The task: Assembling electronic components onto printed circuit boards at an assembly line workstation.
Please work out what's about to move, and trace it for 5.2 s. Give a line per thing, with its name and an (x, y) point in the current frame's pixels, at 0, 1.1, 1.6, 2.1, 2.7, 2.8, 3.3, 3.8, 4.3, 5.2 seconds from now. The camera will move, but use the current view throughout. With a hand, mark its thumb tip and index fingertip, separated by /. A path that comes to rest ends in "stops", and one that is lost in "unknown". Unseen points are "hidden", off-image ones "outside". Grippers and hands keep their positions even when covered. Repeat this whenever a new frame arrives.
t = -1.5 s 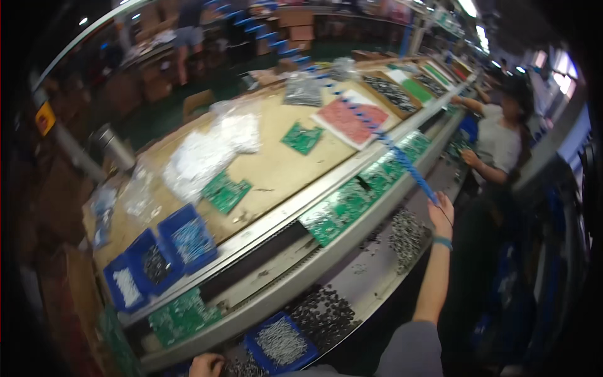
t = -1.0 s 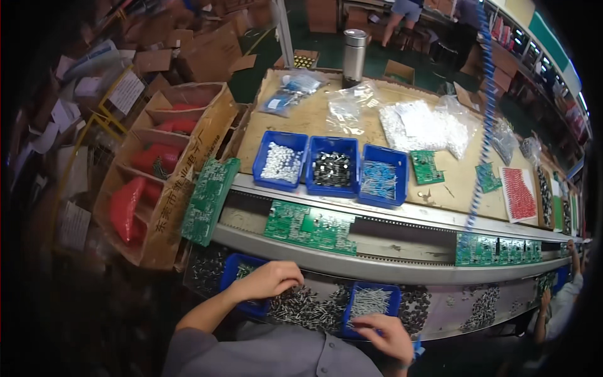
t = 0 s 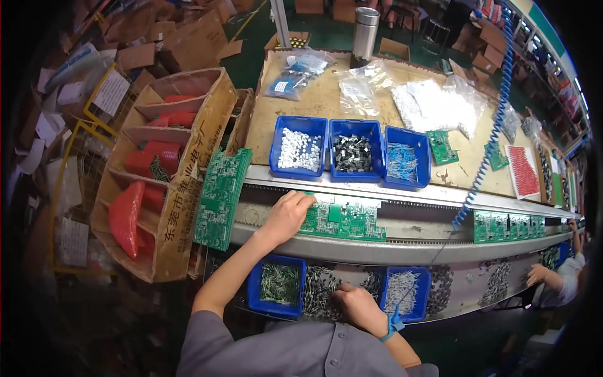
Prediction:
small black capacitor: (334, 294) (363, 265) (357, 215) (355, 210) (357, 209) (356, 208) hidden hidden hidden hidden
small black capacitor: hidden hidden hidden hidden hidden hidden (345, 276) (325, 239) (305, 198) (304, 197)
left hand: (303, 210)/(313, 200) (328, 303)/(337, 292) (332, 298)/(331, 296) (334, 295)/(339, 291) (334, 295)/(339, 291) (333, 295)/(341, 289) (336, 288)/(341, 283) (322, 245)/(323, 239) (299, 208)/(303, 203) (300, 207)/(303, 203)
right hand: (341, 302)/(337, 299) (368, 274)/(365, 266) (362, 220)/(359, 215) (362, 217)/(356, 213) (359, 217)/(357, 211) (361, 218)/(357, 210) (356, 289)/(354, 284) stops

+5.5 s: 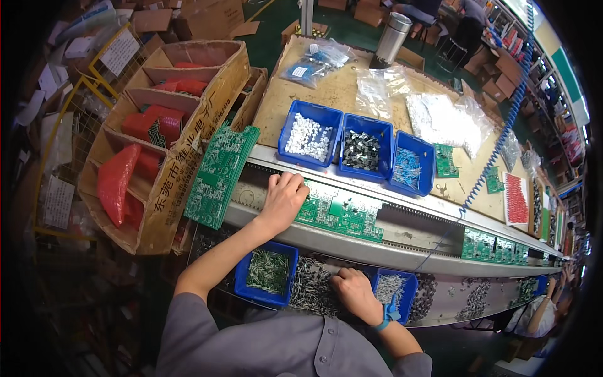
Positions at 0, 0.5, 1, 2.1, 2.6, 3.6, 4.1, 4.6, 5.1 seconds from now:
small black capacitor: (333, 278) (342, 259) (312, 193) (309, 195) (311, 195) hidden hidden hidden hidden
small black capacitor: hidden hidden hidden hidden (334, 278) (332, 229) (350, 202) stops
left hand: (300, 196)/(304, 192) (303, 197)/(305, 193) (302, 202)/(305, 193) (318, 286)/(321, 284) (318, 287)/(323, 285) (327, 232)/(330, 227) (344, 207)/(347, 206) stops
right hand: (337, 286)/(336, 282) (349, 268)/(344, 262) (317, 197)/(315, 194) (318, 200)/(313, 194) (315, 199)/(315, 198) (335, 286)/(333, 280) (334, 286)/(333, 283) stops

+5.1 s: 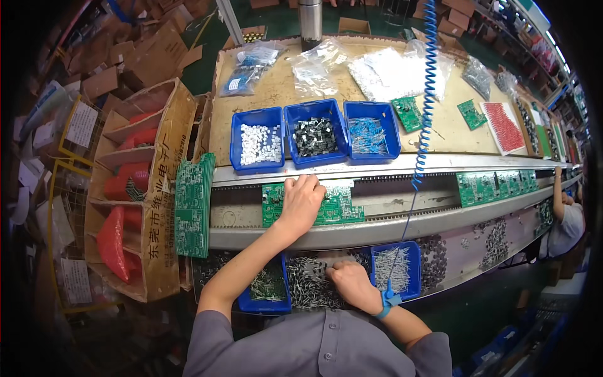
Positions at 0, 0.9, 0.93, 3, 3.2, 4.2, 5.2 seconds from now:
small black capacitor: (328, 270) (347, 203) (345, 198) (335, 191) (333, 190) hidden hidden
left hand: (318, 195)/(321, 193) (323, 199)/(327, 190) (323, 198)/(327, 188) outside (238, 365)/(243, 355) (270, 279)/(268, 277) (262, 280)/(263, 275)
right hand: (336, 279)/(331, 275) (351, 208)/(349, 204) (349, 204)/(346, 201) (340, 193)/(338, 189) (338, 193)/(335, 190) (381, 224)/(379, 209) (391, 274)/(388, 270)

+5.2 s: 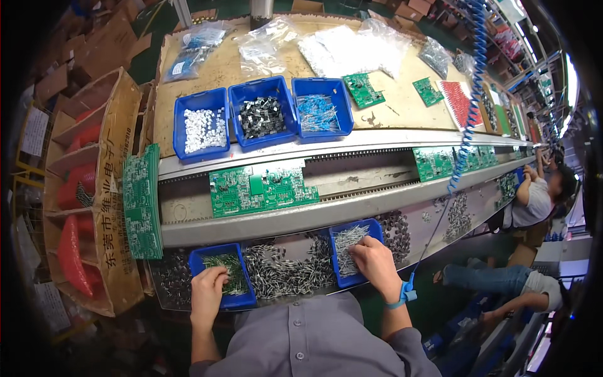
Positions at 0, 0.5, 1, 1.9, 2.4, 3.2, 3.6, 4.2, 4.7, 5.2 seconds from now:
small green leaded component: (228, 273) (228, 274) (247, 253) (284, 192) (284, 193) (287, 191) hidden hidden hidden hidden
small grey resistor: hidden (346, 254) (355, 252) (357, 259) (356, 260) (356, 259) (363, 249) (310, 201) (291, 190) (289, 193)
left hand: (223, 275)/(223, 269) (225, 275)/(223, 272) (247, 252)/(242, 250) (284, 194)/(281, 191) (283, 194)/(280, 191) (286, 199)/(284, 195) (251, 240)/(248, 234) (239, 281)/(236, 273) (234, 270)/(233, 265) (229, 270)/(228, 262)
right hand: (354, 254)/(351, 250) (352, 259)/(350, 255) (357, 258)/(356, 255) (359, 262)/(360, 260) (359, 262)/(359, 259) (361, 263)/(359, 260) (365, 253)/(363, 249) (318, 203)/(310, 197) (295, 190)/(291, 186) (296, 193)/(292, 189)

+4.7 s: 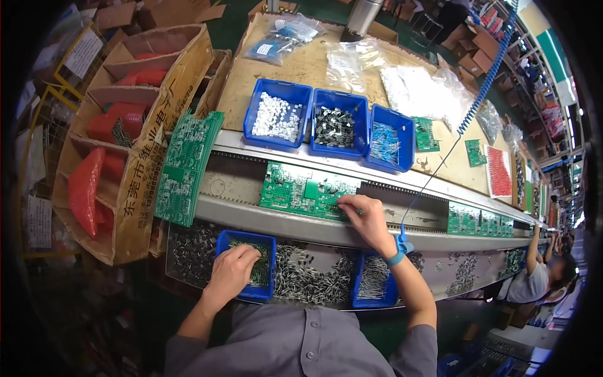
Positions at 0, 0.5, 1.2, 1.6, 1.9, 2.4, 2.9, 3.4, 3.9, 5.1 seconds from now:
small green leaded component: hidden (253, 254) (255, 262) (255, 250) (260, 237) (268, 212) (277, 186) (276, 192) (279, 194) hidden
small grey resistor: hidden hidden hidden hidden hidden hidden (369, 271) (375, 270) (380, 268) (283, 192)
left hand: (257, 260)/(258, 255) (251, 259)/(253, 251) (254, 264)/(252, 260) (248, 256)/(251, 257) (253, 250)/(256, 248) (259, 225)/(262, 216) (274, 189)/(273, 184) (274, 194)/(274, 192) (276, 194)/(275, 192) (220, 242)/(218, 235)
right hand: (343, 205)/(340, 200) (342, 208)/(340, 203) (341, 214)/(337, 208) (370, 274)/(371, 266) (358, 270)/(356, 264) (361, 268)/(360, 268) (371, 276)/(371, 270) (375, 275)/(376, 269) (380, 272)/(381, 267) (288, 194)/(285, 190)

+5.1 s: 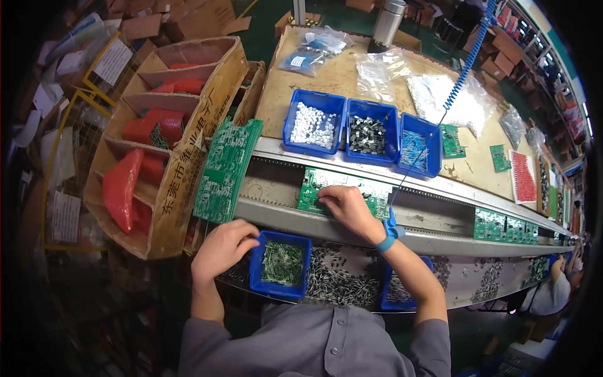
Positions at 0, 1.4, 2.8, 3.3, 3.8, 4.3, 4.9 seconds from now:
small dark component: hidden (244, 245) (331, 205) (332, 206) (334, 205) (336, 208) hidden
small dark component: hidden hidden (433, 287) (434, 289) (440, 287) (445, 284) (397, 220)
left hand: (257, 243)/(255, 236) (245, 254)/(245, 246) (327, 207)/(327, 203) (328, 207)/(328, 204) (327, 205)/(331, 204) (329, 207)/(332, 205) (311, 221)/(315, 206)
right hand: (322, 199)/(320, 194) (360, 221)/(355, 210) (433, 292)/(435, 288) (434, 293)/(436, 290) (439, 291)/(440, 289) (447, 287)/(447, 285) (400, 226)/(399, 220)

